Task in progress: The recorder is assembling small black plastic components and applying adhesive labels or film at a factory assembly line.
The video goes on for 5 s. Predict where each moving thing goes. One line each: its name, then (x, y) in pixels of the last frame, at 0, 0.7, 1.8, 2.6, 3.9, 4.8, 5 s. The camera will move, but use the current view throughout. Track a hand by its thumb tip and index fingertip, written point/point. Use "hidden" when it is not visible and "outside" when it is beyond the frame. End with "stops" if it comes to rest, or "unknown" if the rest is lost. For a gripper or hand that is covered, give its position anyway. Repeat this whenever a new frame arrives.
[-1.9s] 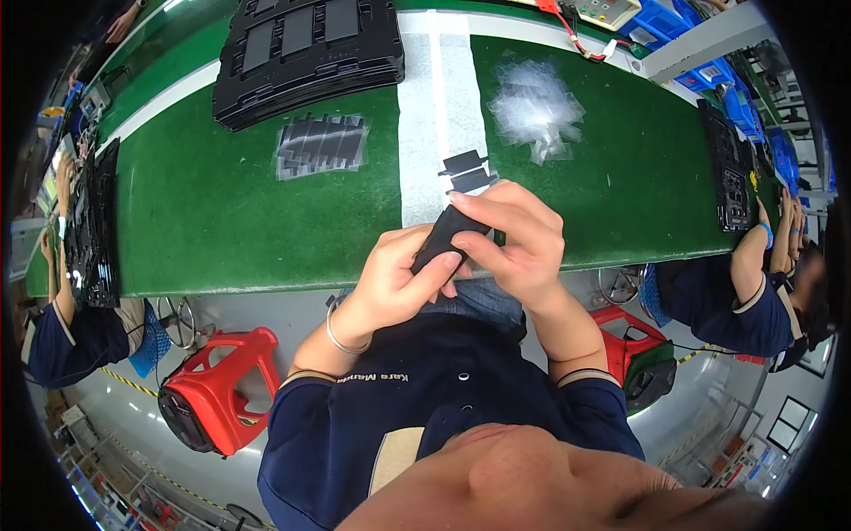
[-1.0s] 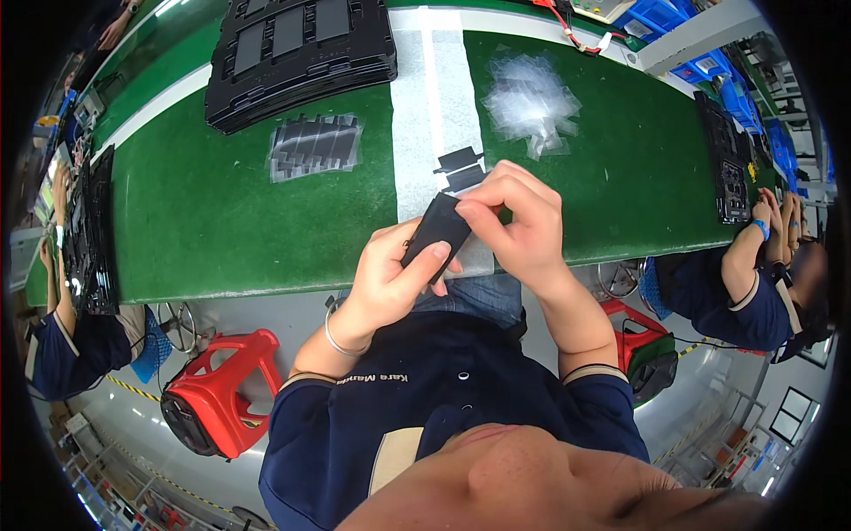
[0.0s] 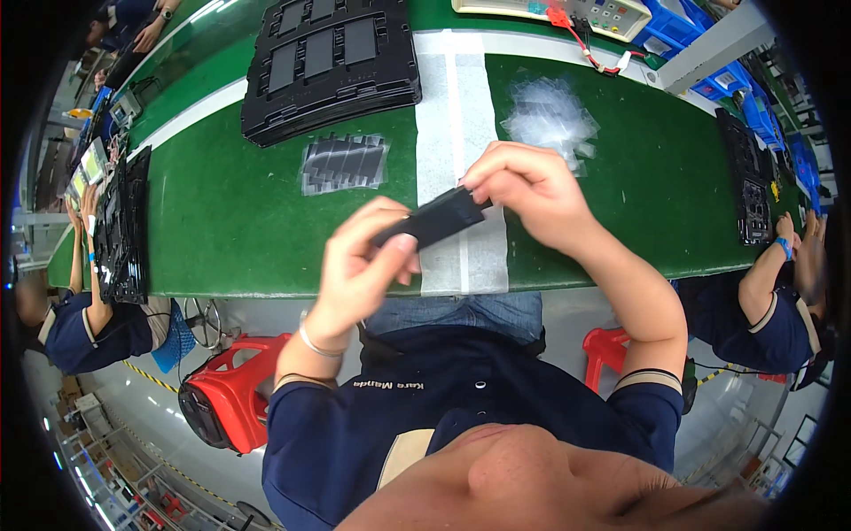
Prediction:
black rectangular phone battery: (428, 222) outside outside stops
black rectangular phone battery: (322, 7) (322, 7) (322, 7) (322, 7) (324, 7) (463, 138) (472, 159)
black tabbed adhesive film piece: (473, 215) (468, 230) (463, 167) (466, 177) (452, 197) (452, 197) hidden
black tabbed adhesive film piece: (466, 197) (459, 213) (449, 177) (450, 181) (434, 200) (434, 200) hidden
left hand: (411, 237)/(419, 230) outside (452, 145)/(457, 150) (459, 163)/(464, 163) (333, 14)/(312, 5) (472, 161)/(483, 149) (480, 182)/(490, 180)
right hand: (477, 182)/(471, 188) (483, 272)/(476, 250) (470, 161)/(472, 124) (475, 169)/(489, 169) (535, 328)/(527, 311) (503, 106)/(495, 110) (502, 123)/(506, 136)

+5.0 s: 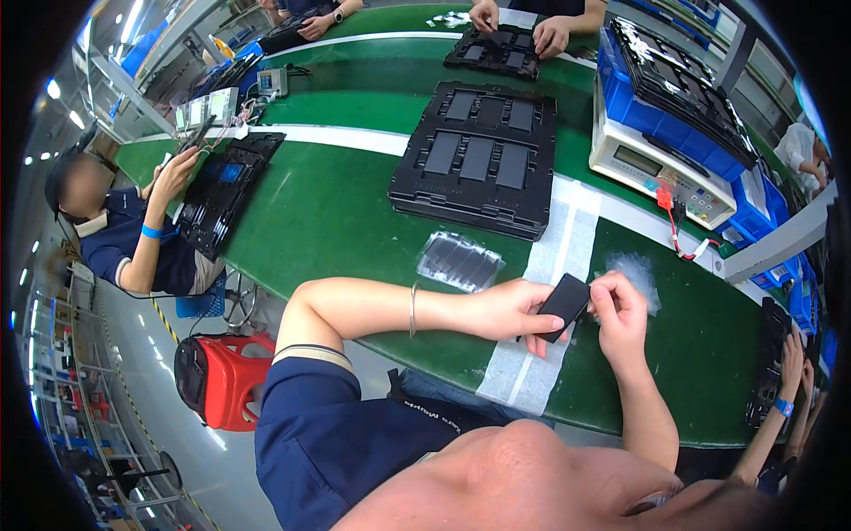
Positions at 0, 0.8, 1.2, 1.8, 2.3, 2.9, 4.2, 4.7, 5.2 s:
black rectangular phone battery: (561, 307) (558, 339) (552, 344) (556, 334) (558, 317) (561, 320) (569, 329) (568, 342) (566, 322)
left hand: (558, 325)/(565, 326) (550, 350)/(557, 362) (550, 351)/(555, 362) (556, 337)/(561, 347) (555, 326)/(556, 337) (555, 335)/(565, 336) (557, 344)/(563, 356) (557, 357)/(562, 372) (558, 337)/(564, 347)
right hand: (593, 286)/(591, 296) (591, 334)/(562, 296) (593, 334)/(561, 303) (604, 313)/(571, 286) (582, 298)/(583, 311) (586, 301)/(576, 312) (624, 308)/(572, 281) (610, 332)/(566, 284) (615, 313)/(584, 307)

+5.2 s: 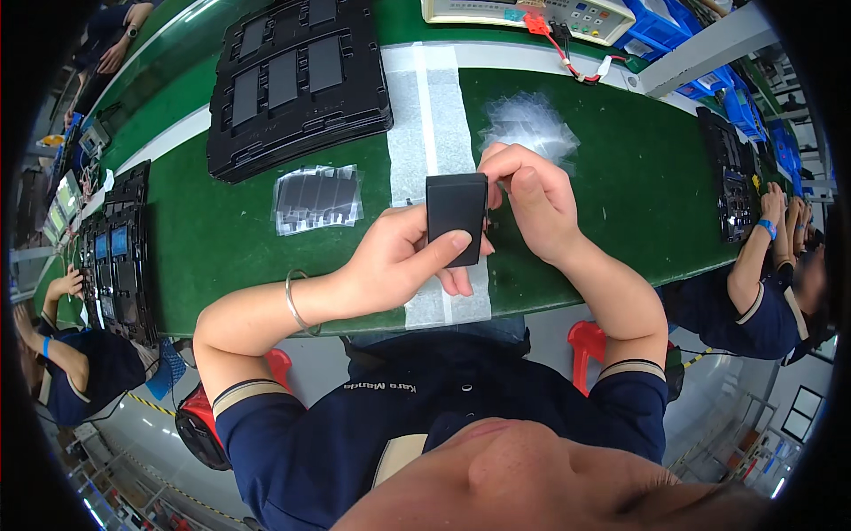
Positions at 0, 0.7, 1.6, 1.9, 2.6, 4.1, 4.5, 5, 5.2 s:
black rectangular phone battery: (455, 219) (452, 246) (501, 227) (493, 232) hidden (489, 222) (455, 253) (424, 307) (424, 314)
black tabbed adhesive film piece: hidden hidden (435, 217) (437, 219) hidden (439, 218) (430, 225) (427, 300) (424, 305)
black tabbed adhesive film piece: hidden hidden (417, 216) (421, 221) hidden (424, 225) (418, 199) (472, 229) (459, 230)
left hand: (462, 234)/(477, 240) (458, 237)/(472, 230) (405, 291)/(429, 244) (403, 296)/(430, 245) unknown
right hand: (520, 179)/(478, 184) (469, 262)/(439, 228) (517, 253)/(497, 217) (510, 259)/(490, 223) unknown

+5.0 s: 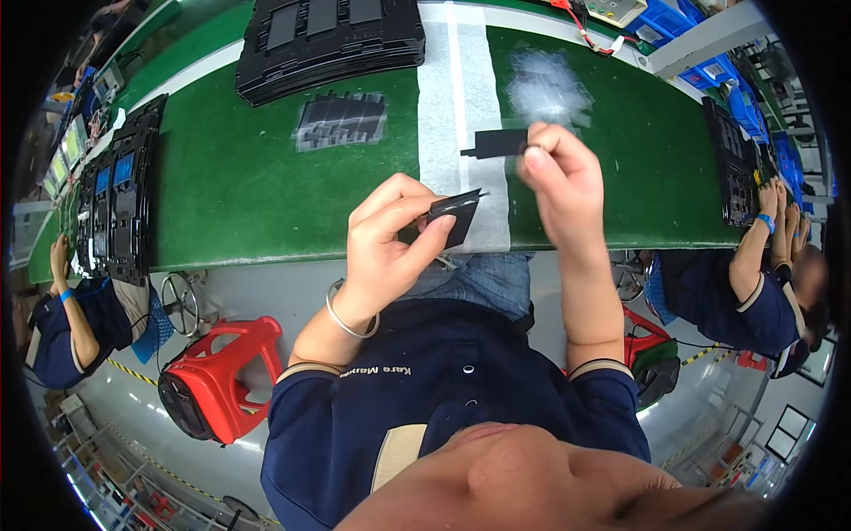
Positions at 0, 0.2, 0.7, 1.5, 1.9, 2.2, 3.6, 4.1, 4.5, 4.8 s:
black rectangular phone battery: (445, 222) (445, 228) (485, 199) (501, 192) (507, 193) (512, 188) (491, 184) stops
black tabbed adhesive film piece: (455, 202) (452, 204) (488, 201) (501, 198) (501, 202) (503, 196) (474, 183) (502, 172) stops
black tabbed adhesive film piece: (500, 143) (482, 157) stops
left hand: (449, 220)/(446, 205) (449, 225)/(446, 210) (462, 210)/(463, 192) (470, 202)/(472, 195) (468, 200)/(469, 191) (485, 203)/(479, 171) (473, 205)/(469, 181) (474, 207)/(487, 213) (472, 209)/(487, 217) (469, 202)/(489, 212)
right hand: (509, 159)/(519, 167) (499, 169)/(509, 159) (480, 216)/(482, 198) (491, 217)/(492, 197) (486, 213)/(492, 194) (486, 201)/(499, 183) (492, 229)/(498, 165) (492, 189)/(497, 170) (484, 199)/(488, 156) (505, 197)/(516, 166)

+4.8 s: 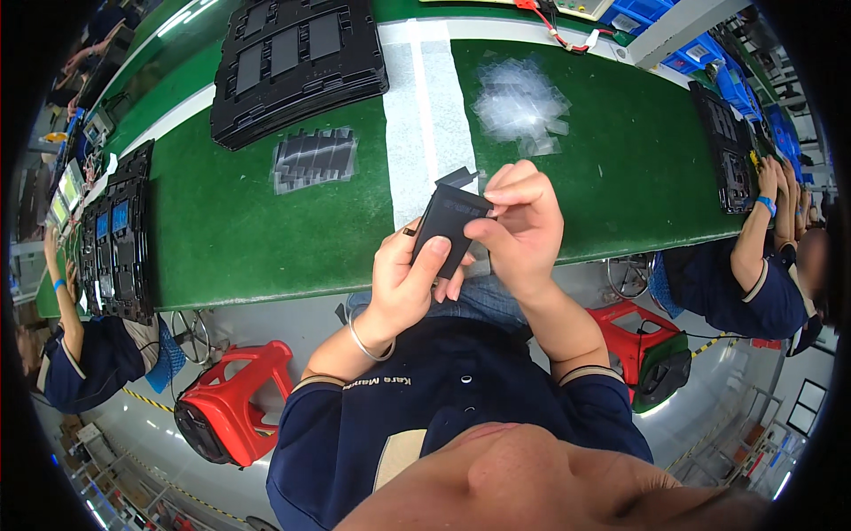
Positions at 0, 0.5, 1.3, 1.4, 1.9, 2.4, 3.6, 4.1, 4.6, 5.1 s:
black rectangular phone battery: (447, 230) (443, 232) (454, 242) (451, 239) (283, 63) (289, 5) stops
black rectangular phone battery: hidden hidden hidden hidden (254, 19) (254, 19) (254, 19) (254, 19) (254, 23) (236, 27)
black tabbed adhesive film piece: (463, 199) (455, 199) (473, 213) (475, 214) hidden hidden hidden hidden hidden hidden
black tabbed adhesive film piece: (455, 178) (455, 178) (455, 178) (455, 178) (437, 198) (437, 233) (451, 180) (428, 179) stops
left hand: (439, 234)/(462, 241) (437, 238)/(455, 239) (453, 254)/(459, 268) (449, 254)/(453, 267) (282, 77)/(277, 71) (285, 18)/(285, 10) (454, 168)/(451, 157) (422, 175)/(424, 149) (266, 25)/(244, 16) (236, 16)/(224, 18)
right hand: (471, 228)/(481, 194) (475, 194)/(472, 199) (457, 209)/(466, 216) (453, 207)/(468, 217) (457, 243)/(438, 187) (468, 284)/(439, 246) (463, 158)/(446, 114) (520, 115)/(504, 81) (510, 101)/(501, 67) (505, 102)/(497, 75)

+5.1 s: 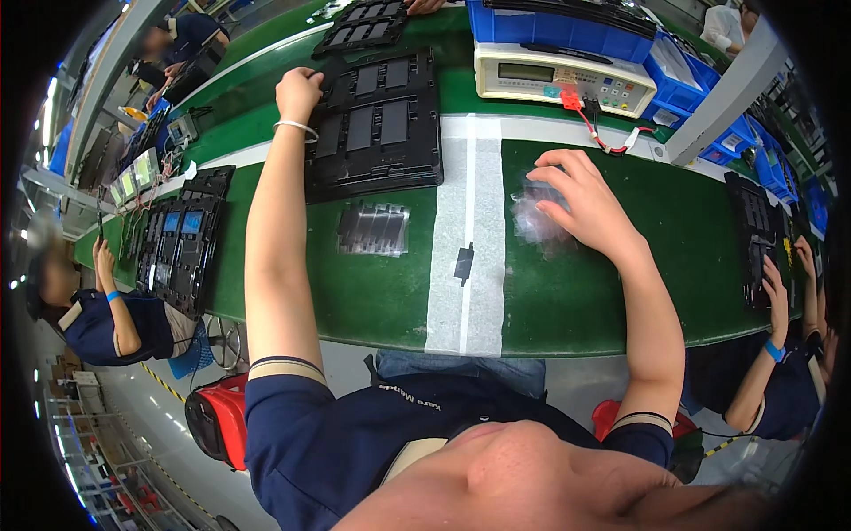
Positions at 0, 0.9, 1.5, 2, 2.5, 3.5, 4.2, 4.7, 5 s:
black rectangular phone battery: (323, 85) (488, 256) (488, 275) (487, 260) (488, 266) (516, 269) (509, 270) stops
black tabbed adhesive film piece: (464, 263) hidden hidden hidden hidden (474, 275) (479, 288) stops
left hand: (324, 76)/(313, 74) (484, 266)/(500, 276) (485, 286)/(497, 304) (482, 269)/(495, 282) (485, 271)/(496, 289) (433, 308)/(453, 277) (432, 305)/(452, 282) stops
right hand: (542, 205)/(537, 179) (539, 211)/(485, 212) (535, 244)/(470, 219) (533, 227)/(494, 196) (501, 239)/(503, 237) (532, 293)/(514, 261) (523, 301)/(512, 267) unknown

